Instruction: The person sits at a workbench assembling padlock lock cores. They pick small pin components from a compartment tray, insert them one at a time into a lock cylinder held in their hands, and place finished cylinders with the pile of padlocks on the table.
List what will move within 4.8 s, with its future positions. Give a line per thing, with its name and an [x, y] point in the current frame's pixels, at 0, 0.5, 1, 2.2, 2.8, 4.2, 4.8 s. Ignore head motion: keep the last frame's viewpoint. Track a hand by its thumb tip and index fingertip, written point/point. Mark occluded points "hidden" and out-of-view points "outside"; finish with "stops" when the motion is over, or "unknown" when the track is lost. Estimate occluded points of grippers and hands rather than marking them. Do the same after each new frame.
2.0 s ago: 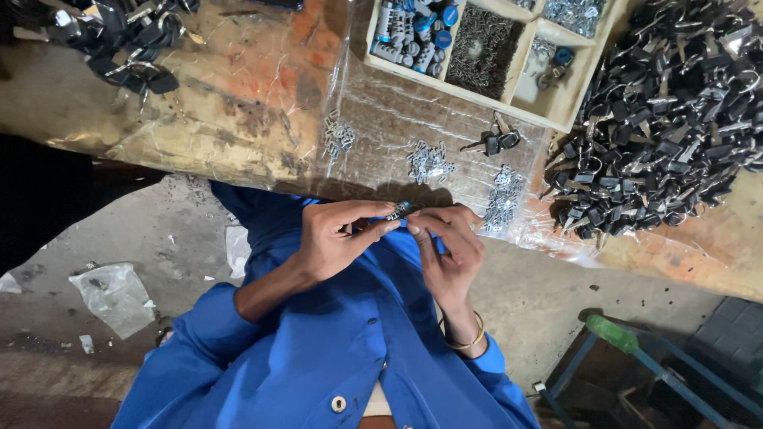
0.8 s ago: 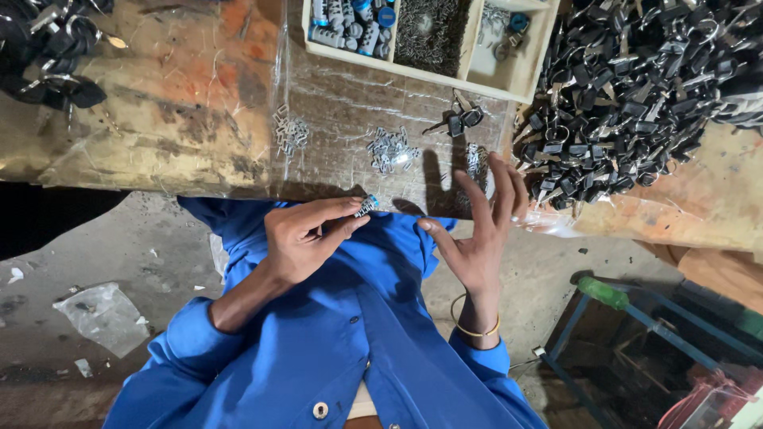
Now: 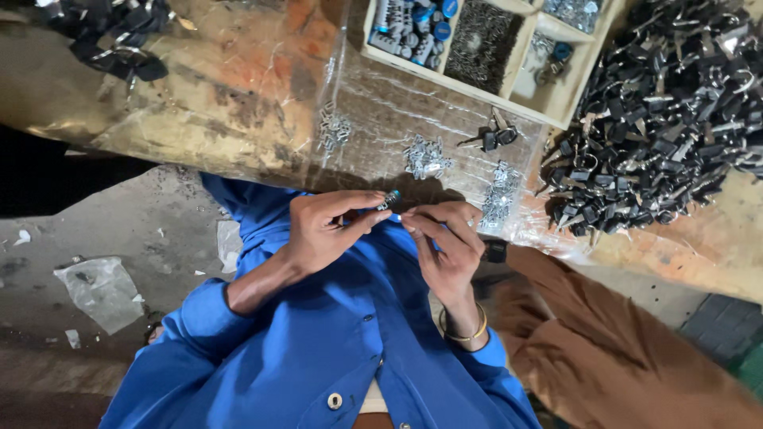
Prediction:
blue-capped metal lock cylinder: [389, 199] [376, 196] [321, 171] [377, 191] [377, 197] [378, 196] [388, 202]
left hand: [381, 215]/[379, 197] [361, 210]/[361, 195] [310, 187]/[305, 166] [365, 208]/[365, 186] [370, 211]/[364, 193] [372, 212]/[365, 194] [382, 235]/[395, 224]
right hand: [409, 224]/[410, 216] [387, 208]/[387, 192] [354, 207]/[356, 197] [385, 202]/[405, 178] [398, 206]/[422, 194] [385, 214]/[399, 206] [388, 244]/[407, 222]

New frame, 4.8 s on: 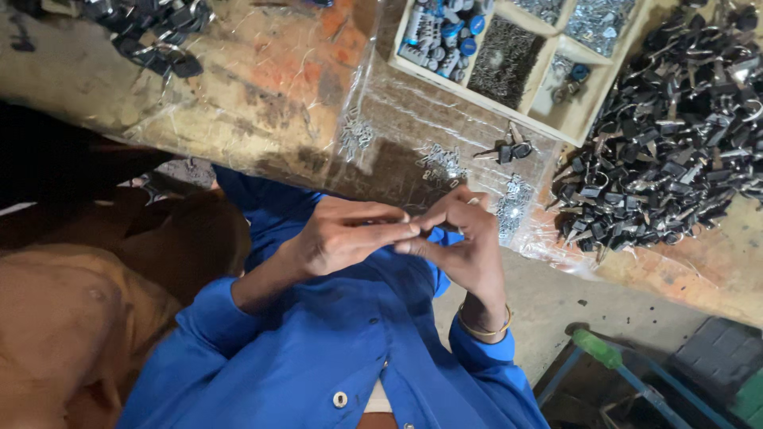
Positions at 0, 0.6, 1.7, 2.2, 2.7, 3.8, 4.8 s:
blue-capped metal lock cylinder: hidden hidden hidden hidden hidden outside [513, 23]
pair of black-headed keys on a ring: [510, 150] [541, 222] hidden hidden hidden hidden hidden
pair of black-headed keys on a ring: hidden hidden hidden hidden [548, 180] hidden [523, 118]
left hand: [393, 238]/[408, 227] [409, 216]/[415, 198] [420, 245]/[426, 213] [471, 101]/[477, 70] [457, 47]/[457, 36] [500, 1]/outside [499, 30]/[512, 4]
right hand: [398, 248]/[419, 227] [558, 217]/[566, 206] [636, 184]/[661, 177] [614, 209]/[628, 216] [559, 172]/[564, 186] [484, 65]/[495, 46] [529, 29]/[541, 19]

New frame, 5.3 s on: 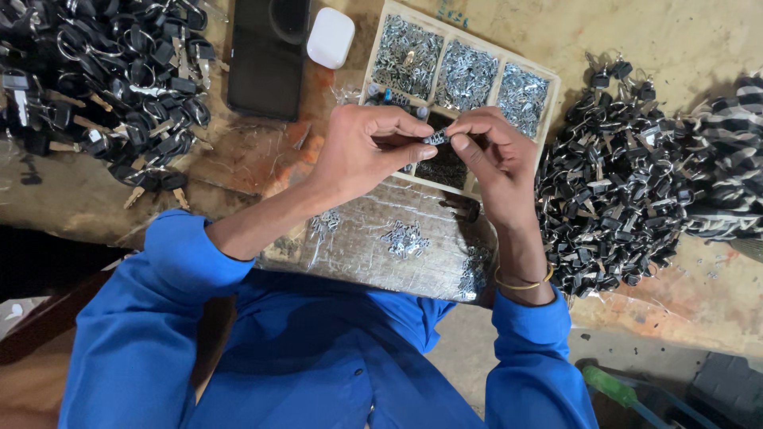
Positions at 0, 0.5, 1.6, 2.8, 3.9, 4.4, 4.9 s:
right hand: [454, 143]/[453, 133] [447, 148]/[449, 138] [464, 141]/[462, 126] [442, 155]/[437, 141] [455, 149]/[459, 141] [452, 145]/[450, 137] [442, 149]/[442, 140]

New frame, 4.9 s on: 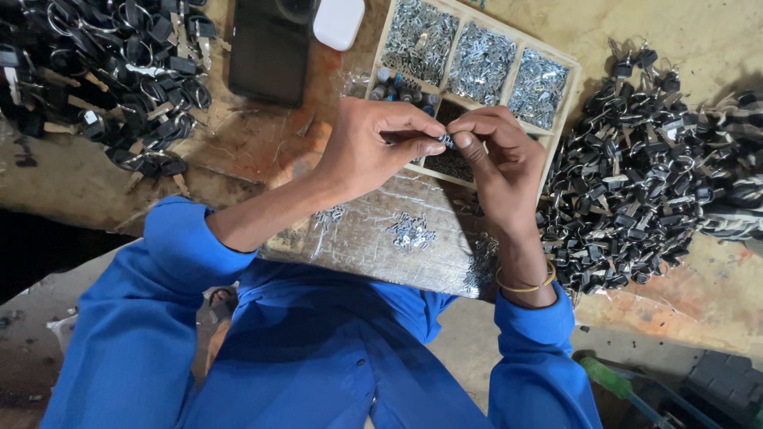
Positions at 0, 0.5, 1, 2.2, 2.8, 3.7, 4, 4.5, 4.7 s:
right hand: [455, 138]/[455, 127] [454, 138]/[451, 128] [455, 143]/[453, 128] [476, 126]/[482, 124] [476, 129]/[482, 128] [462, 147]/[458, 131] [475, 133]/[478, 122] [467, 134]/[462, 124] [466, 142]/[455, 120]

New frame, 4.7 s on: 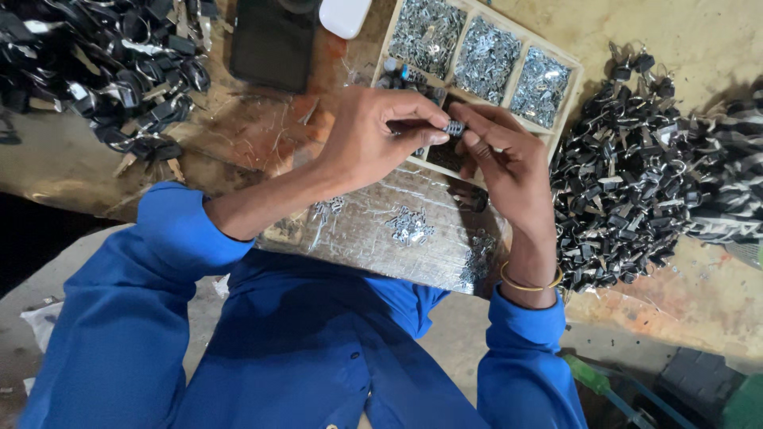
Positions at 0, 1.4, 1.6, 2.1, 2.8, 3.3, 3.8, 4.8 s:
blue-capped metal lock cylinder: [454, 127] [278, 221] [307, 255] [370, 276] [371, 275] [352, 272] [372, 278] [373, 286]
left hand: [441, 135]/[444, 121] [277, 234]/[274, 210] [301, 267]/[302, 248] [361, 288]/[365, 265] [357, 288]/[365, 273] [342, 280]/[346, 264] [364, 291]/[368, 270] [364, 296]/[368, 279]
right hand: [469, 136]/[459, 114] [318, 279]/[323, 246] [344, 288]/[347, 282] [390, 288]/[388, 275] [378, 291]/[398, 276] [370, 290]/[381, 264] [394, 290]/[400, 287] [415, 303]/[447, 279]

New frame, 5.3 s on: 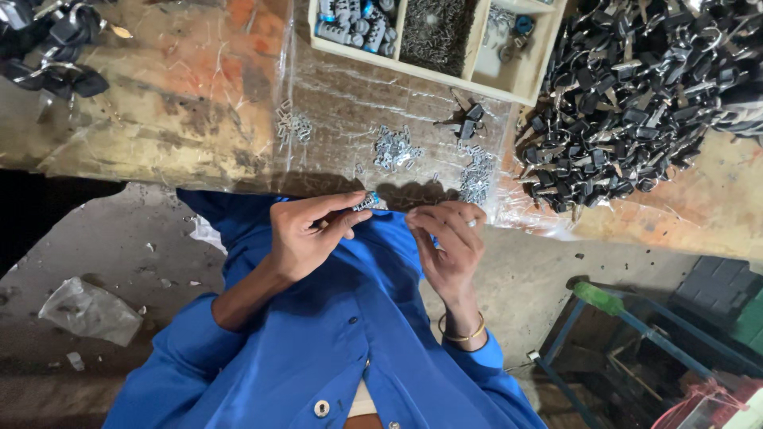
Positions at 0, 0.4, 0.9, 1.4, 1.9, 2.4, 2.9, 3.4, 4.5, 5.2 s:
blue-capped metal lock cylinder: [366, 201] [370, 200] [373, 202] [366, 198] [368, 195] [292, 177] [329, 187] [338, 186] [352, 188] [365, 205]
pair of black-headed keys on a ring: [469, 119] [469, 119] [469, 119] [469, 119] [469, 119] [469, 119] [469, 119] [469, 119] [469, 119] [490, 130]
left hand: [360, 214]/[359, 194] [363, 216]/[362, 191] [363, 215]/[363, 197] [358, 211]/[358, 190] [360, 210]/[360, 190] [291, 189]/[281, 170] [325, 201]/[319, 179] [325, 208]/[328, 188] [331, 209]/[341, 192] [366, 213]/[363, 185]
right hand: [406, 221]/[410, 218] [383, 213]/[398, 195] [412, 201]/[416, 185] [417, 216]/[419, 210] [372, 207]/[391, 201] [319, 188]/[315, 148] [354, 210]/[357, 203] [343, 207]/[347, 197] [351, 208]/[366, 197] [467, 134]/[486, 122]

